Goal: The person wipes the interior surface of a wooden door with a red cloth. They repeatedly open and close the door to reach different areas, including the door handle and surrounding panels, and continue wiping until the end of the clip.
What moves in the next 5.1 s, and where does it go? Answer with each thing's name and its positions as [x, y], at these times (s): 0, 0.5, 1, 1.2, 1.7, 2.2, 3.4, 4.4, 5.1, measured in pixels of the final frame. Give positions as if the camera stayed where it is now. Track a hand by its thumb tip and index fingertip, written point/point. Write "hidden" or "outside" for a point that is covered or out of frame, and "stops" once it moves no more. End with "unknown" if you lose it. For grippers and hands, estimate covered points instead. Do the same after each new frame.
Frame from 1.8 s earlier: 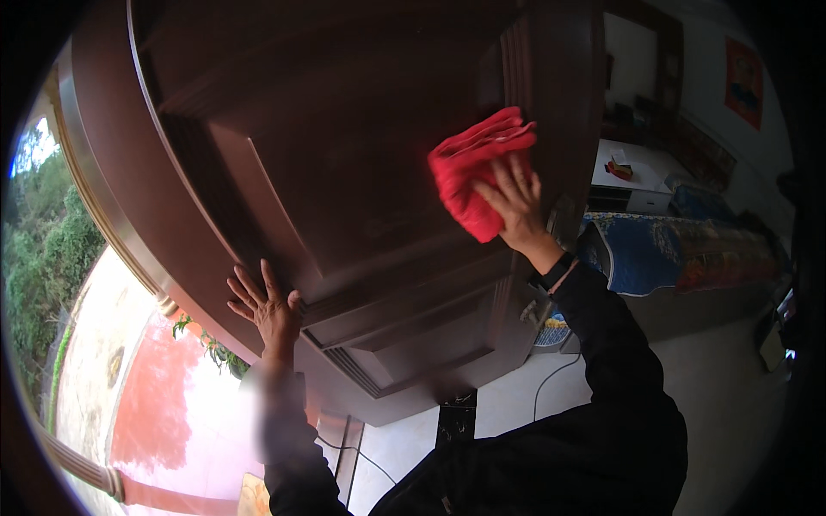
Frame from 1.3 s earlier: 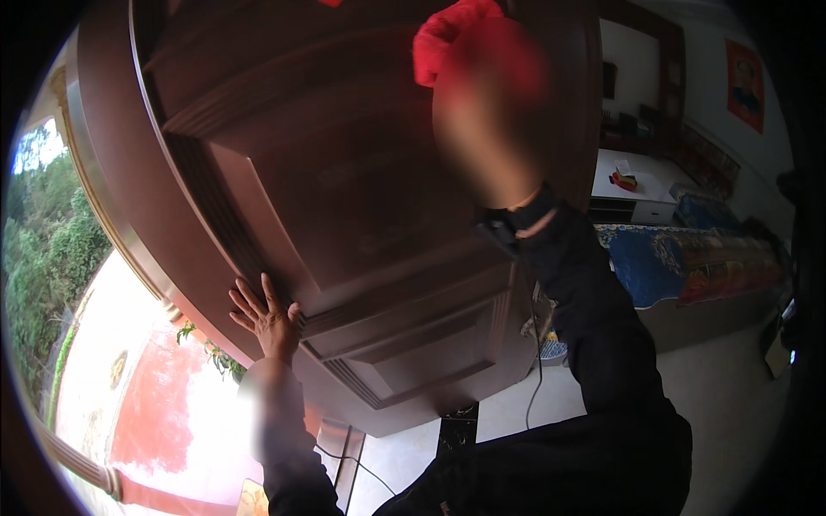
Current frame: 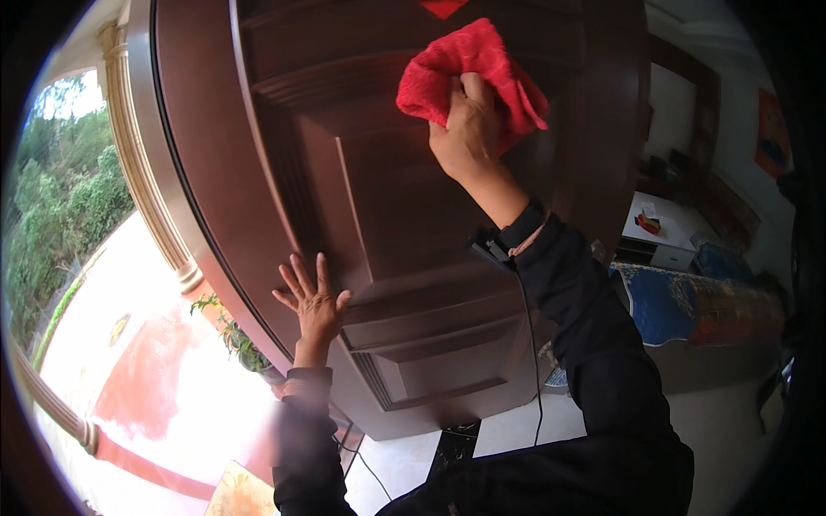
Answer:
red cloth: [470, 80] [313, 115] [369, 304] [372, 324] [323, 26] [248, 234] [355, 381] [444, 358] [527, 358]
left hand: [353, 289]/[318, 255] [363, 304]/[338, 264] [370, 405]/[352, 377] [360, 448]/[346, 426] outside/[311, 512] outside/[334, 512] outside [348, 514]/[349, 507] [299, 390]/[264, 355]
right hand: [438, 109]/[445, 84] [317, 168]/[272, 138] [387, 330]/[355, 322] [390, 351]/[366, 334] [297, 37]/[308, 7] [275, 251]/[237, 262] [379, 396]/[370, 389] [454, 372]/[447, 370] [527, 337]/[540, 329]

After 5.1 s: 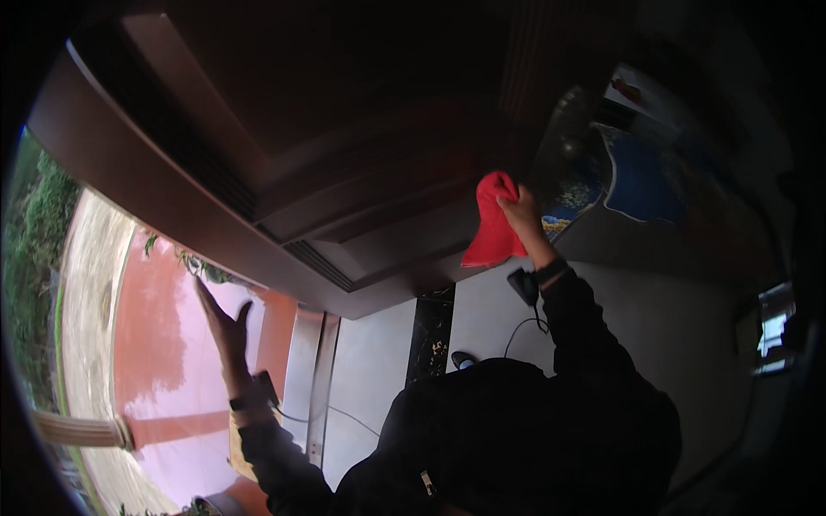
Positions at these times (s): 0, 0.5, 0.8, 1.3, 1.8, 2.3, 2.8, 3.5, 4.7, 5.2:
red cloth: [494, 222] [482, 210] [449, 224] [339, 273] [292, 302] [318, 275] [342, 248] [530, 149] [499, 337] [502, 306]
brown wooden door with ornate handle: [361, 103] [368, 104] [368, 108] [366, 119] [356, 111] [360, 114] [364, 113] [339, 117] [332, 99] [326, 98]
left hand: [247, 303]/[199, 280] [235, 209]/[156, 228] [240, 215]/[158, 227] [247, 213]/[158, 225] [248, 214]/[159, 224] [243, 213]/[158, 224] [236, 212]/[156, 229] [223, 214]/[150, 232] [220, 211]/[148, 224] [216, 212]/[149, 225]
right hand: [492, 197]/[507, 188] [505, 162]/[490, 171] [469, 174]/[454, 183] [342, 220]/[334, 229] [274, 255]/[275, 260] [305, 225]/[298, 231] [345, 189]/[338, 194] [559, 124]/[562, 122] [486, 328]/[492, 318] [502, 288]/[504, 280]

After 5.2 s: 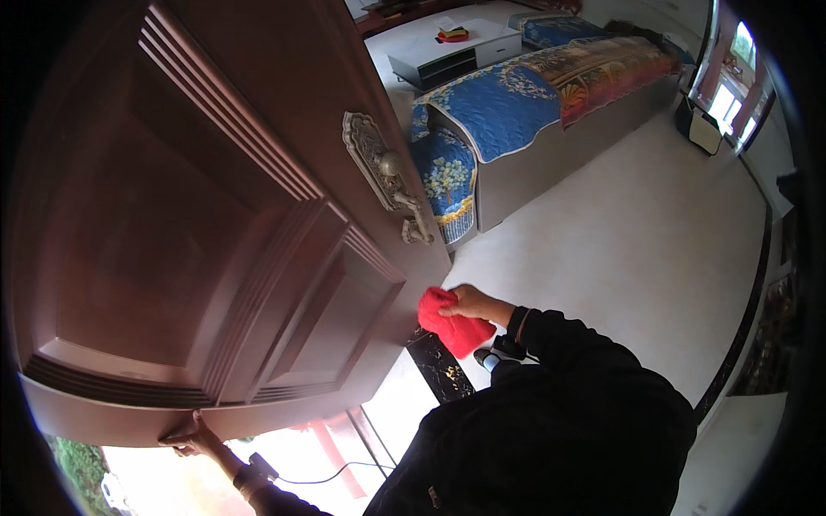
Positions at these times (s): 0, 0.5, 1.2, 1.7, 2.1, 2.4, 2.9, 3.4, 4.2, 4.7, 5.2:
red cloth: [450, 324] [382, 70] [416, 267] [494, 328] [523, 311] [521, 303] [510, 292] [510, 245] [503, 229] [509, 232] [508, 233]
brown wooden door with ornate handle: [200, 271] hidden hidden [207, 261] [217, 252] [216, 252] [223, 250] [231, 230] stops
right hand: [438, 312]/[438, 301] [370, 122]/[370, 89] [410, 301]/[405, 292] [495, 328]/[491, 319] [521, 309]/[521, 303] [520, 300]/[517, 295] [509, 287]/[504, 281] [509, 241]/[500, 237] [503, 225]/[489, 219] [509, 227]/[495, 221] [507, 229]/[495, 224]

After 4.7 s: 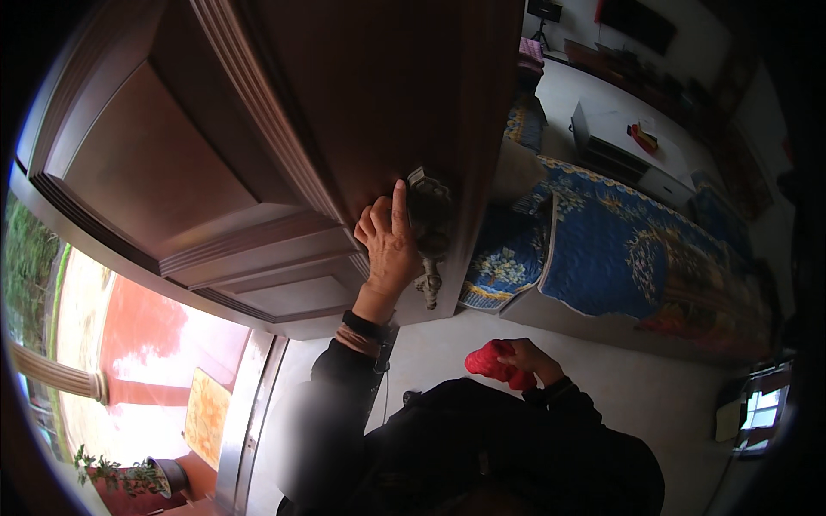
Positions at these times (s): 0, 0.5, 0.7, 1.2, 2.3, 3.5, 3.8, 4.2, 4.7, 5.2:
red cloth: [496, 362] [493, 365] [492, 364] [492, 365] [495, 331] [515, 216] [439, 192] [420, 179] [490, 252] [460, 215]
left hand: [409, 231]/[398, 183] [412, 229]/[398, 184] [413, 229]/[396, 183] [404, 232]/[392, 183] [467, 295]/[439, 249] [479, 263]/[465, 227] [467, 242]/[463, 210] [460, 259]/[465, 237] [454, 256]/[458, 254] [448, 263]/[454, 255]
right hand: [499, 360]/[497, 342] [495, 362]/[493, 346] [494, 360]/[492, 344] [494, 364]/[493, 345] [511, 320]/[507, 308] [527, 241]/[514, 205] [397, 220]/[393, 198] [463, 193]/[437, 171] [502, 252]/[495, 232] [463, 231]/[461, 207]

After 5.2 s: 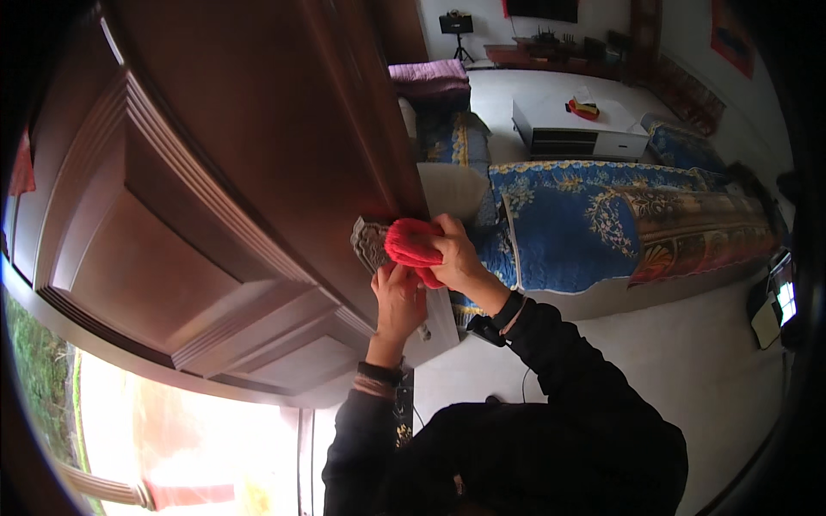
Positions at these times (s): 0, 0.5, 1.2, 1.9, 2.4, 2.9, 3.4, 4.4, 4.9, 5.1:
red cloth: [414, 246] [398, 222] [448, 313] [490, 342] [466, 325] [394, 303] [462, 304] [406, 369] [365, 311] [348, 267]
brown wooden door with ornate handle: [226, 277] [231, 281] [222, 303] stops
left hand: [420, 291]/[423, 282] [428, 308]/[416, 265] [416, 340]/[417, 313] [661, 448]/[689, 417] [579, 411]/[590, 380] [428, 375]/[425, 364] [389, 410]/[386, 400] [420, 373]/[404, 355] [362, 313]/[339, 292] [349, 274]/[328, 250]
right hand: [422, 259]/[412, 239] [421, 244]/[399, 226] [461, 313]/[448, 304] [497, 337]/[486, 329] [472, 321]/[466, 305] [419, 307]/[401, 298] [463, 307]/[455, 290] [415, 385]/[405, 367] [453, 273]/[460, 231] [426, 231]/[432, 190]

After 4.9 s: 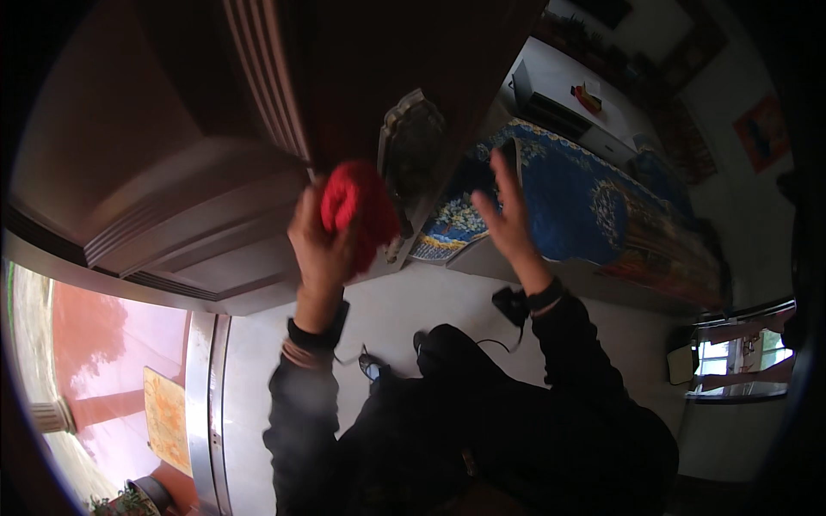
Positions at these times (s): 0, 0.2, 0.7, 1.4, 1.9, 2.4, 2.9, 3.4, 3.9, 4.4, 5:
red cloth: [357, 213] [360, 149] [357, 218] [406, 298] [424, 229] [432, 293] [385, 274] [379, 286] [398, 281] [433, 285] [382, 296]
brown wooden door with ornate handle: [200, 148] [200, 148] [206, 151] [177, 163] [177, 163] [188, 169] [165, 175] [153, 177] [149, 184] [159, 178] [201, 168]
left hand: [352, 215]/[330, 180] [355, 160]/[343, 119] [358, 214]/[351, 193] [404, 283]/[379, 276] [393, 251]/[377, 241] [397, 244]/[384, 234] [396, 245]/[378, 234] [390, 246]/[375, 230] [390, 245]/[379, 232] [400, 289]/[385, 278] [384, 283]/[356, 274]
right hand: [471, 198]/[492, 156] [462, 140]/[481, 100] [453, 136]/[453, 143] [428, 267]/[414, 235] [422, 230]/[412, 202] [415, 264]/[411, 249] [388, 250]/[388, 233] [387, 255]/[381, 252] [390, 245]/[385, 245] [436, 257]/[427, 241] [402, 263]/[399, 240]

